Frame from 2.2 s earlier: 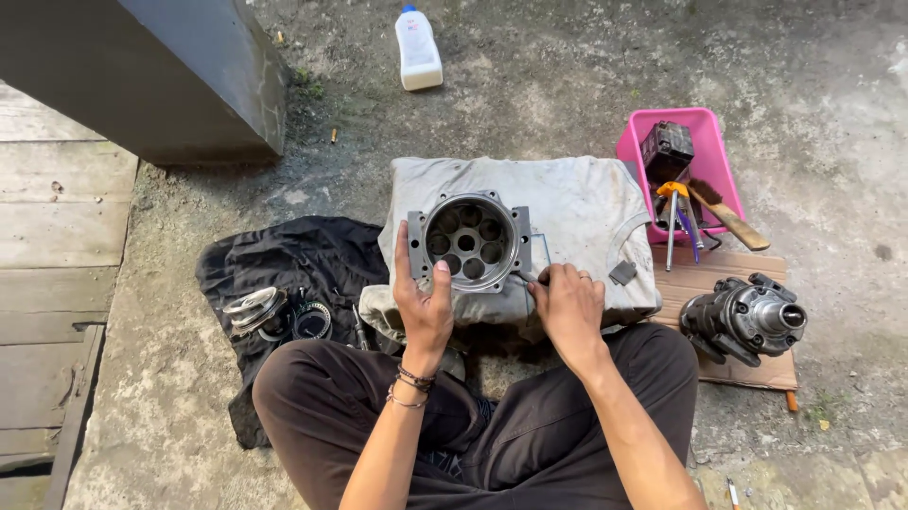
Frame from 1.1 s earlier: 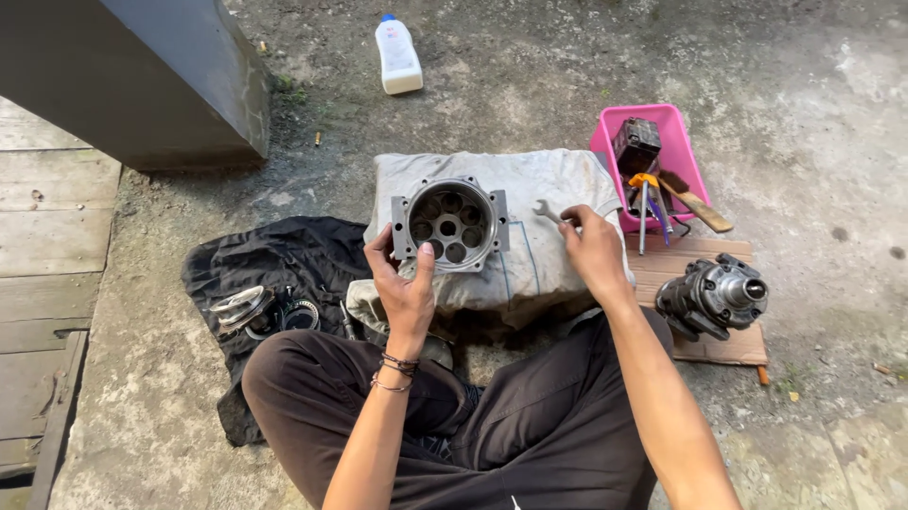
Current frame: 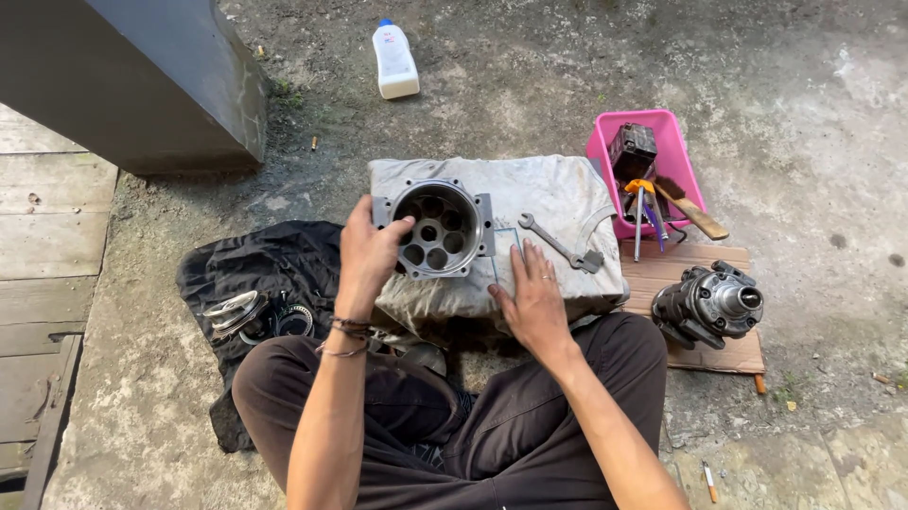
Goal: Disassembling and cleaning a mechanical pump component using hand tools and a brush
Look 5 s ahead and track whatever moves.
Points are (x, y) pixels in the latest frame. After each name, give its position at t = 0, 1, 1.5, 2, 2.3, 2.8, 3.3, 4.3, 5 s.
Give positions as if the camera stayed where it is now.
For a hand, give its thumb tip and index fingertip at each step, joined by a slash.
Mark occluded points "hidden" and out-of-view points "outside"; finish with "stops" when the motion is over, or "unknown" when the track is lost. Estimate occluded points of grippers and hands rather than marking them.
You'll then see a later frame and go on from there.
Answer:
round metal pump housing with bores: (433, 229) (405, 244) (475, 250) (466, 259) (466, 261) (469, 263) (472, 241) (473, 229) (453, 213)
left hand: (413, 223)/(396, 214) (389, 243)/(362, 232) (456, 244)/(436, 227) (438, 241)/(425, 248) (415, 235)/(426, 251) (423, 234)/(425, 215) (426, 216)/(444, 214) (429, 203)/(444, 208) (404, 180)/(412, 174)
right hand: (486, 282)/(511, 245) (524, 314)/(517, 345) (524, 276)/(540, 229) (498, 284)/(528, 236) (496, 285)/(523, 239) (496, 286)/(525, 242) (455, 276)/(461, 262) (472, 254)/(474, 253) (451, 201)/(452, 205)

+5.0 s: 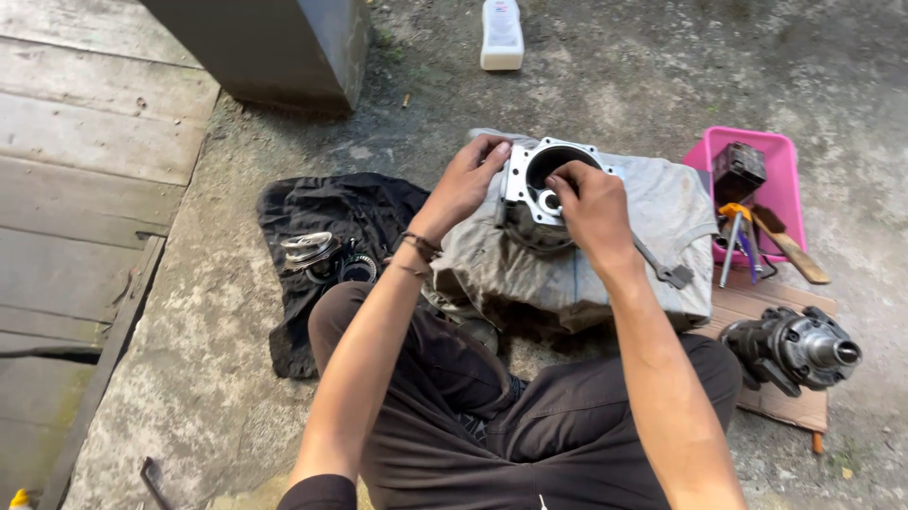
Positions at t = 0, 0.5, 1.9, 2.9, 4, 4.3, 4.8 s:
round metal pump housing with bores: (550, 194) (556, 193) (547, 184) (536, 182) stops
left hand: (505, 148)/(511, 145) (342, 267)/(345, 257) (359, 305)/(368, 284) (300, 296)/(302, 281) (349, 293)/(353, 273) (345, 292)/(347, 271) (338, 268)/(342, 257)
right hand: (552, 181)/(551, 186) (541, 191)/(556, 183) (534, 162)/(555, 162) (390, 230)/(381, 222) (354, 287)/(356, 272) (361, 276)/(361, 266) (390, 259)/(381, 255)

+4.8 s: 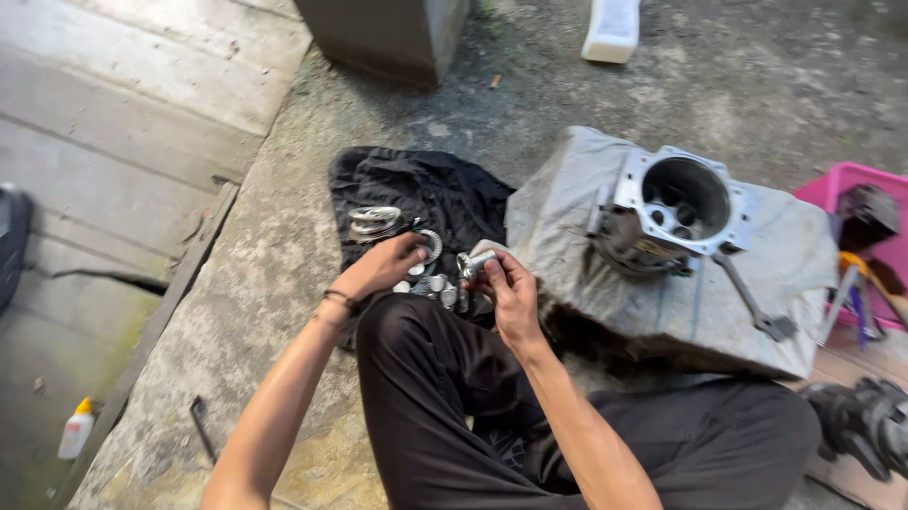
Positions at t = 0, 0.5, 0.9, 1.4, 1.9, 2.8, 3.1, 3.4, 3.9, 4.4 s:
short steel shaft with gear head: (477, 262) (684, 349) (718, 367) (701, 347) (598, 320) (668, 359) (685, 366) (681, 361) (702, 346) (702, 350)
stained light grey cloth: (660, 290) (660, 290) (660, 290) (660, 290) (660, 290) (698, 287) (706, 289) (702, 291) (702, 287) (710, 291)
left hand: (425, 256)/(427, 244) (682, 352)/(691, 336) (712, 386)/(709, 341) (682, 322)/(711, 331) (576, 297)/(607, 320) (687, 382)/(684, 355) (694, 382)/(688, 359) (697, 379)/(693, 350) (724, 357)/(715, 345) (718, 365)/(709, 338)
right hand: (486, 259)/(475, 252) (669, 354)/(671, 334) (772, 341)/(745, 354) (787, 332)/(810, 322) (624, 340)/(637, 345) (661, 386)/(687, 360) (686, 368)/(675, 361) (700, 343)/(673, 354) (707, 355)/(695, 352) (728, 334)/(708, 353)

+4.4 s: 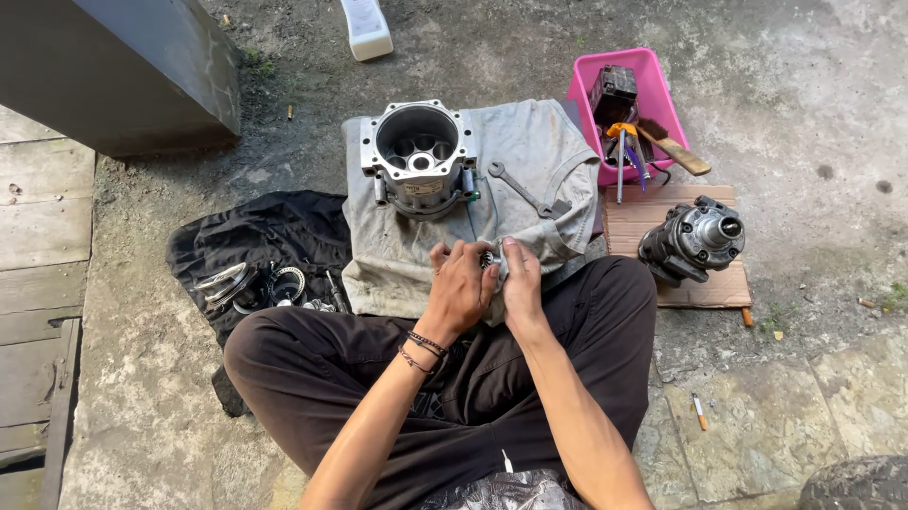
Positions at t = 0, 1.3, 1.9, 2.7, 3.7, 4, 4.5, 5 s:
short steel shaft with gear head: (490, 259) (492, 264) (495, 266) (469, 253) (467, 254) (476, 264) (495, 281) (487, 284)
small dark sandpaper piece: (560, 207) (560, 207) (560, 207) (560, 207) (560, 207) (578, 217) (530, 287) hidden
left hand: (497, 265)/(489, 248) (511, 274)/(486, 246) (511, 276)/(499, 251) (445, 250)/(474, 245) (441, 250)/(470, 247) (446, 256)/(477, 254) (480, 291)/(486, 278) (468, 299)/(477, 286)
right hand: (505, 238)/(498, 260) (532, 269)/(525, 261) (514, 274)/(511, 258) (478, 282)/(477, 271) (567, 240)/(591, 213) (566, 222)/(584, 214) (515, 290)/(521, 280) (496, 289)/(504, 286)

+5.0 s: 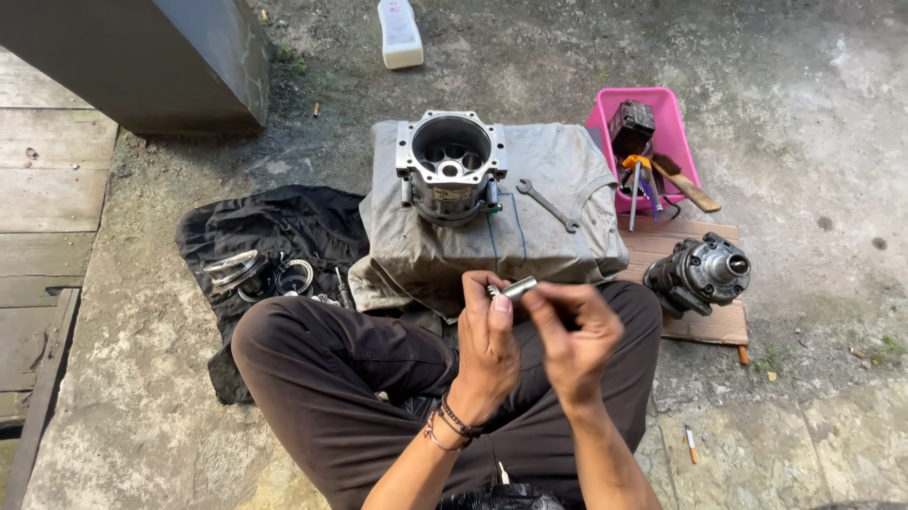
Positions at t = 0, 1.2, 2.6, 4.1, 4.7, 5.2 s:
short steel shaft with gear head: (515, 289) (518, 284) (518, 297) (521, 304) stops
left hand: (498, 301)/(504, 290) (500, 292)/(506, 286) (506, 286)/(511, 288) (516, 286)/(522, 308) (516, 288)/(523, 310) (511, 292)/(514, 289)
right hand: (523, 295)/(531, 292) (508, 293)/(515, 291) (525, 281)/(532, 285) (531, 330)/(524, 327) (524, 340)/(519, 326) (518, 314)/(523, 297)

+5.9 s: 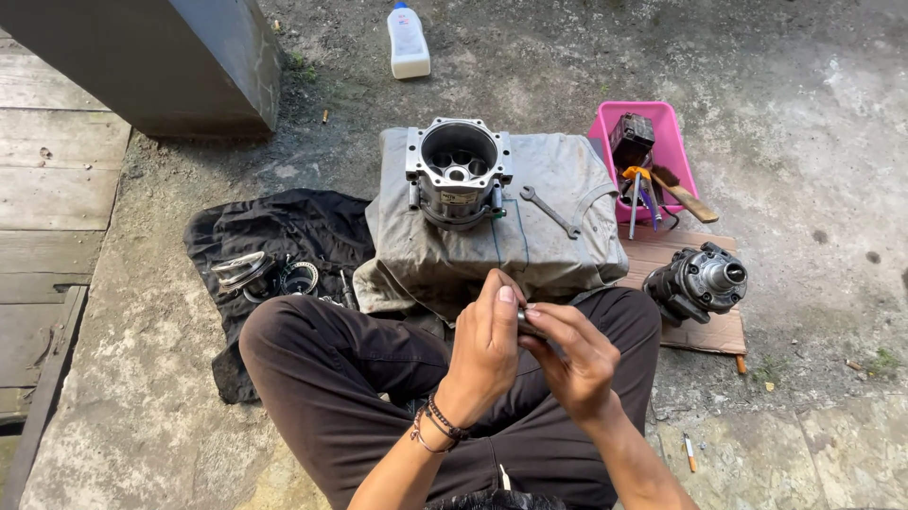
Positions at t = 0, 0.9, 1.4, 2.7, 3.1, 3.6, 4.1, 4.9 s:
short steel shaft with gear head: (525, 319) (513, 321) (520, 331) (510, 334) (517, 334) (518, 341) (518, 337) (506, 317)
left hand: (508, 291)/(524, 304) (497, 295)/(513, 307) (499, 306)/(519, 312) (507, 332)/(512, 316) (510, 323)/(513, 322) (516, 324)/(521, 329) (511, 322)/(520, 323) (498, 292)/(503, 302)
right hand: (517, 333)/(526, 312) (525, 346)/(518, 348) (563, 346)/(574, 335) (519, 367)/(513, 361) (533, 360)/(528, 352) (533, 377)/(525, 373) (533, 372)/(525, 363) (510, 351)/(503, 347)

